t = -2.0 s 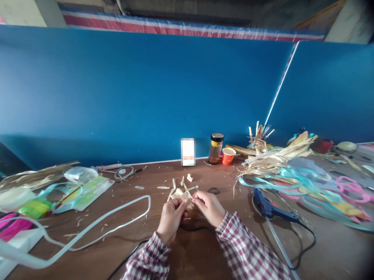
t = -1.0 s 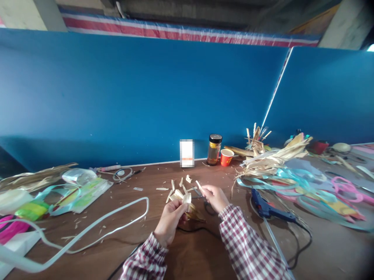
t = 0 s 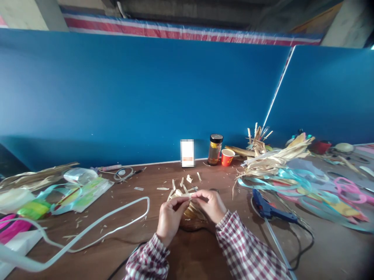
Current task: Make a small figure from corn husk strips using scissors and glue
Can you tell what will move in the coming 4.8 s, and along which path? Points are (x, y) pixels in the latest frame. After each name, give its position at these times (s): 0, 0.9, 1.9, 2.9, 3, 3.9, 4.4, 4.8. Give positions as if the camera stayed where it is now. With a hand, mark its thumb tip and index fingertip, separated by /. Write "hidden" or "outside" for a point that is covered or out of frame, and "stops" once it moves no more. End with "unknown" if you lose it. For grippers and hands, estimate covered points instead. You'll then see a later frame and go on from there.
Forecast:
left hand: (190, 203)/(190, 199) (188, 199)/(186, 200) (186, 198)/(180, 192) (192, 204)/(186, 197) (192, 204)/(187, 198) stops
right hand: (192, 198)/(191, 198) (192, 195)/(194, 198) (193, 195)/(197, 190) (196, 194)/(199, 192) (195, 195)/(198, 193) (190, 201)/(191, 202) (191, 197)/(193, 200) (190, 198)/(194, 200)

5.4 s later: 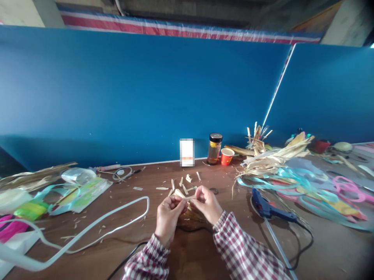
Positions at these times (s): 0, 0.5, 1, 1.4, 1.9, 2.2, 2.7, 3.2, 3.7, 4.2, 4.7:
black-handled scissors: (213, 191) (213, 191) (213, 191) (213, 191) (213, 191) (213, 191) (213, 191) (213, 191) (203, 195) stops
left hand: (186, 199)/(182, 199) (185, 197)/(179, 192) (188, 201)/(183, 194) (184, 198)/(179, 190) (185, 198)/(180, 191) (184, 197)/(183, 195) (191, 204)/(188, 199) (188, 200)/(186, 200) (186, 199)/(182, 200) (183, 196)/(180, 199) (174, 195)/(172, 195)
right hand: (190, 199)/(197, 198) (193, 196)/(197, 194) (190, 200)/(194, 198) (192, 195)/(193, 192) (188, 201)/(190, 201) (186, 203)/(189, 203) (191, 198)/(193, 196) (189, 200)/(191, 199) (211, 193)/(210, 190) (207, 199)/(204, 193) (212, 202)/(203, 193)

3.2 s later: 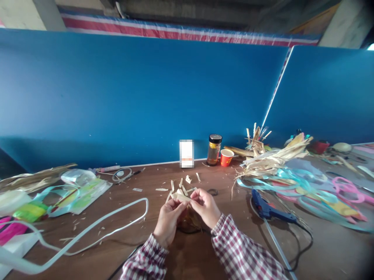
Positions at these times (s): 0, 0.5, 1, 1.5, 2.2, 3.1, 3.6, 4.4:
corn husk figure: (186, 212) (187, 208) (186, 207) (186, 207) (185, 207) (180, 219) stops
black-handled scissors: (212, 192) (203, 196) (202, 195) (203, 197) (199, 196) (183, 212) stops
left hand: (188, 201)/(186, 202) (186, 200)/(182, 201) (183, 197)/(180, 200) (174, 196)/(172, 196) (175, 197)/(172, 195) stops
right hand: (189, 201)/(191, 200) (211, 194)/(210, 192) (207, 200)/(204, 194) (212, 203)/(203, 194) (194, 199)/(194, 190) (185, 217)/(181, 214) (184, 217)/(181, 214) (183, 221)/(182, 214)

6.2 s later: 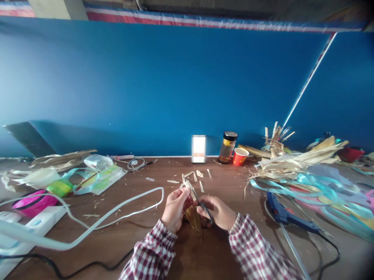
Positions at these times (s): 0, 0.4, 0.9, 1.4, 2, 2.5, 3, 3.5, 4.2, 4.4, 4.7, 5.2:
black-handled scissors: (199, 204) (199, 203) (200, 203) (204, 194) (207, 191) (208, 190) (203, 193) (197, 201) stops
left hand: (191, 187)/(192, 192) (191, 188)/(192, 191) (191, 188)/(192, 191) (191, 187)/(190, 191) (200, 194)/(200, 196) (198, 192)/(198, 195) (194, 190)/(195, 193) (189, 186)/(188, 189) stops
right hand: (197, 209)/(194, 207) (196, 210)/(194, 206) (196, 209)/(194, 207) (199, 200)/(199, 195) (200, 202)/(204, 192) (200, 201)/(205, 192) (198, 201)/(199, 193) (195, 209)/(192, 204) (195, 208)/(192, 206) (194, 208)/(193, 205) (194, 210)/(193, 207) (197, 208)/(195, 206)

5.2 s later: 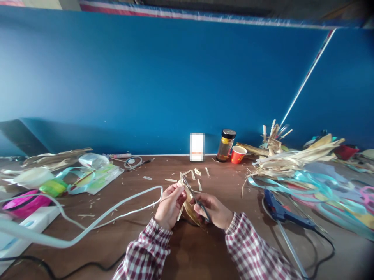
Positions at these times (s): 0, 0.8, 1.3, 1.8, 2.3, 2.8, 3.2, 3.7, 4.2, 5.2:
black-handled scissors: (195, 200) (196, 202) (196, 202) (196, 202) (195, 201) (195, 200) (203, 189) (206, 187) (211, 185) (196, 203)
left hand: (185, 186)/(183, 186) (185, 186)/(183, 186) (185, 186)/(183, 186) (185, 186)/(184, 187) (185, 186)/(184, 186) (186, 186)/(186, 187) (190, 188)/(185, 182) (194, 192)/(190, 183) (198, 198)/(196, 202) (174, 183)/(175, 182)
right hand: (194, 207)/(192, 205) (194, 209)/(192, 206) (192, 209)/(192, 206) (193, 209)/(192, 205) (192, 209)/(191, 206) (193, 207)/(191, 205) (196, 200)/(199, 189) (198, 199)/(201, 187) (202, 191)/(206, 183) (202, 209)/(191, 213)

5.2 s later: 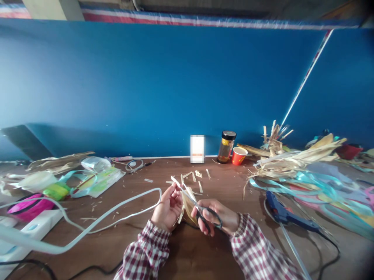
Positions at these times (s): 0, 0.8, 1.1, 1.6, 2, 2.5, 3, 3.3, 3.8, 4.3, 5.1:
corn husk figure: (188, 207) (189, 207) (189, 208) (189, 209) (190, 208) (193, 207) (194, 208) (194, 208) (198, 210) (198, 210) (195, 209)
black-handled scissors: (197, 205) (198, 204) (199, 203) (199, 203) (201, 203) (217, 190) (216, 192) (219, 186) (222, 183) stops
left hand: (175, 185)/(176, 184) (179, 186)/(182, 187) (183, 188)/(181, 187) (183, 188)/(180, 186) (183, 187)/(181, 186) (181, 187)/(181, 187) (183, 188)/(185, 189) (185, 188)/(186, 189) (201, 205)/(205, 201) (200, 198)/(200, 200) (194, 193)/(192, 196)
right hand: (203, 211)/(192, 216) (202, 208)/(193, 213) (202, 207)/(194, 212) (203, 202)/(196, 211) (204, 202)/(197, 212) (219, 200)/(217, 182) (216, 206)/(217, 182) (222, 188)/(221, 187) (201, 195)/(198, 192) (201, 193)/(196, 191) (208, 188)/(208, 195)

